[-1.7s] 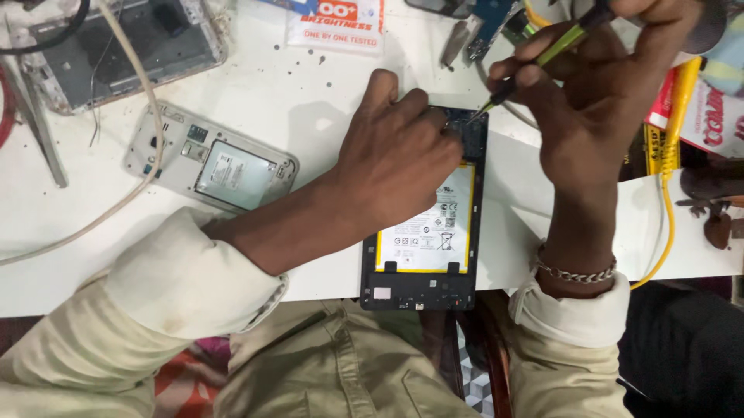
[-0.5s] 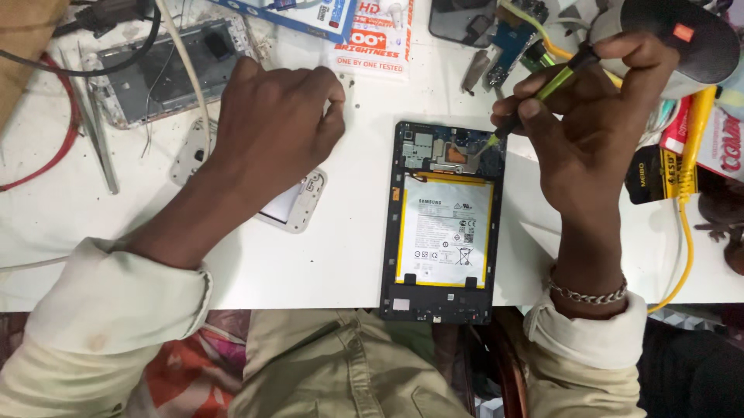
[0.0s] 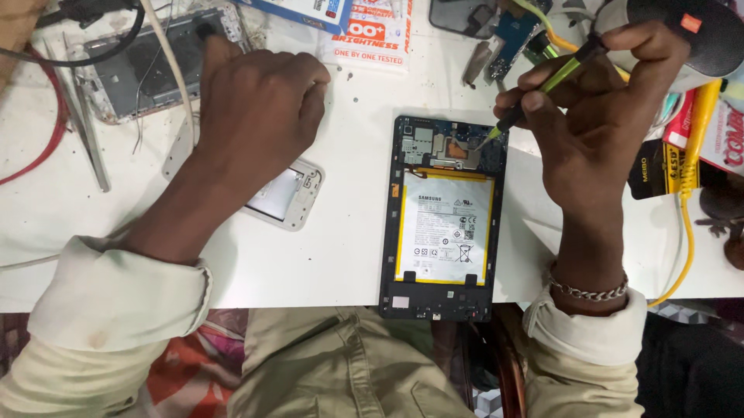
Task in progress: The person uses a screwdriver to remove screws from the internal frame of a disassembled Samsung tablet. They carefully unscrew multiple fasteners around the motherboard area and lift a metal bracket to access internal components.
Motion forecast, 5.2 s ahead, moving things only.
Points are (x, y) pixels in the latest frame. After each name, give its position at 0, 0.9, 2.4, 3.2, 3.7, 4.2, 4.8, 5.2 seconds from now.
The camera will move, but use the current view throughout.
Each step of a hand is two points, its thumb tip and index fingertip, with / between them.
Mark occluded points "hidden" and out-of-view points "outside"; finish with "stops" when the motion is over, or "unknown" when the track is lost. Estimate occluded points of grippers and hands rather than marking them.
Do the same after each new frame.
green and black screwdriver: (549, 84) (500, 87) (440, 165) (446, 174) (476, 156) (474, 154) (463, 152) (451, 138)
thin silver metal bracket: (446, 163) (446, 163) (441, 274) (443, 276) (443, 273) stops
left hand: (312, 90)/(311, 99) (423, 174)/(428, 132) (413, 280)/(408, 271) (416, 280)/(409, 268) (420, 278)/(410, 266) (421, 278)/(410, 265) (422, 278)/(409, 264) (432, 275)/(419, 260)
right hand: (531, 100)/(599, 64) (486, 84)/(536, 38) (449, 184)/(426, 143) (443, 191)/(424, 158) (477, 171)/(459, 135) (467, 164)/(462, 133) (458, 157)/(453, 137) (458, 148)/(460, 147)

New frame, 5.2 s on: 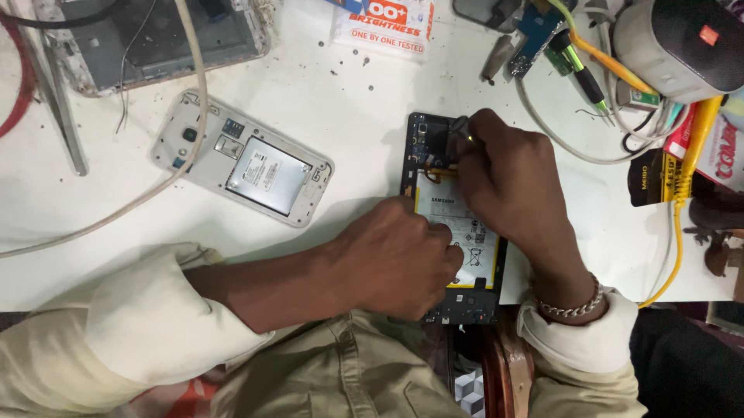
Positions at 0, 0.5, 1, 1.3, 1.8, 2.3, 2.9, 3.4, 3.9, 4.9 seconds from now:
green and black screwdriver: (468, 139) (496, 170) (479, 168) hidden hidden hidden hidden (479, 161) (477, 174) (548, 137)
thin silver metal bracket: (455, 280) (468, 267) (487, 250) (439, 84) (450, 109) (434, 78) (438, 179) hidden hidden hidden
left hand: (436, 283)/(423, 265) (439, 285)/(424, 268) (457, 260)/(443, 248) (414, 109)/(416, 124) (427, 126)/(419, 135) (400, 95)/(418, 115) (428, 155)/(434, 154) (421, 176)/(428, 158) (418, 198)/(426, 173) (422, 194)/(445, 166)
right hand: (474, 151)/(477, 150) (481, 177)/(479, 158) (462, 180)/(469, 156) (461, 180)/(470, 157) (477, 176)/(469, 153) (482, 176)/(451, 147) (480, 148)/(468, 129) (488, 176)/(473, 155) (470, 179)/(471, 155) (507, 135)/(510, 128)

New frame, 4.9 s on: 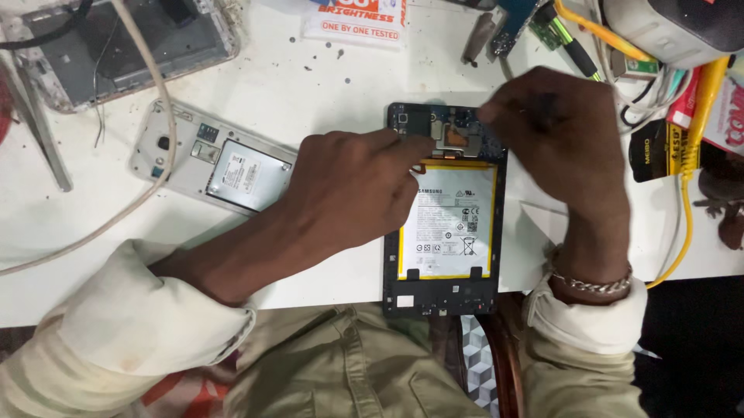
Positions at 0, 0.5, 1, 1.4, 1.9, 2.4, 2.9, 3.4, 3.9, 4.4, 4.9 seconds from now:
green and black screwdriver: (529, 111) (493, 168) (478, 160) (515, 162) (451, 187) (442, 186) (430, 182) (459, 179) (447, 188) (438, 189) (448, 183)
thin silver metal bracket: hidden hidden hidden hidden (384, 107) (396, 113) (398, 121) (408, 130) (404, 131) (405, 136) (410, 136)
left hand: (403, 179)/(425, 149) (400, 189)/(422, 160) (403, 186)/(414, 166) (405, 174)/(403, 159) (358, 84)/(387, 88) (367, 91)/(389, 95) (375, 96)/(394, 100) (384, 105)/(402, 106) (385, 106)/(398, 114) (383, 112)/(397, 114) (390, 118)/(399, 125)
right hand: (487, 112)/(490, 105) (466, 173)/(450, 150) (463, 175)/(450, 144) (491, 168)/(477, 153) (435, 180)/(417, 155) (427, 177)/(409, 155) (431, 180)/(410, 158) (455, 162)/(428, 134) (427, 170)/(412, 155) (433, 176)/(410, 158) (437, 176)/(414, 153)

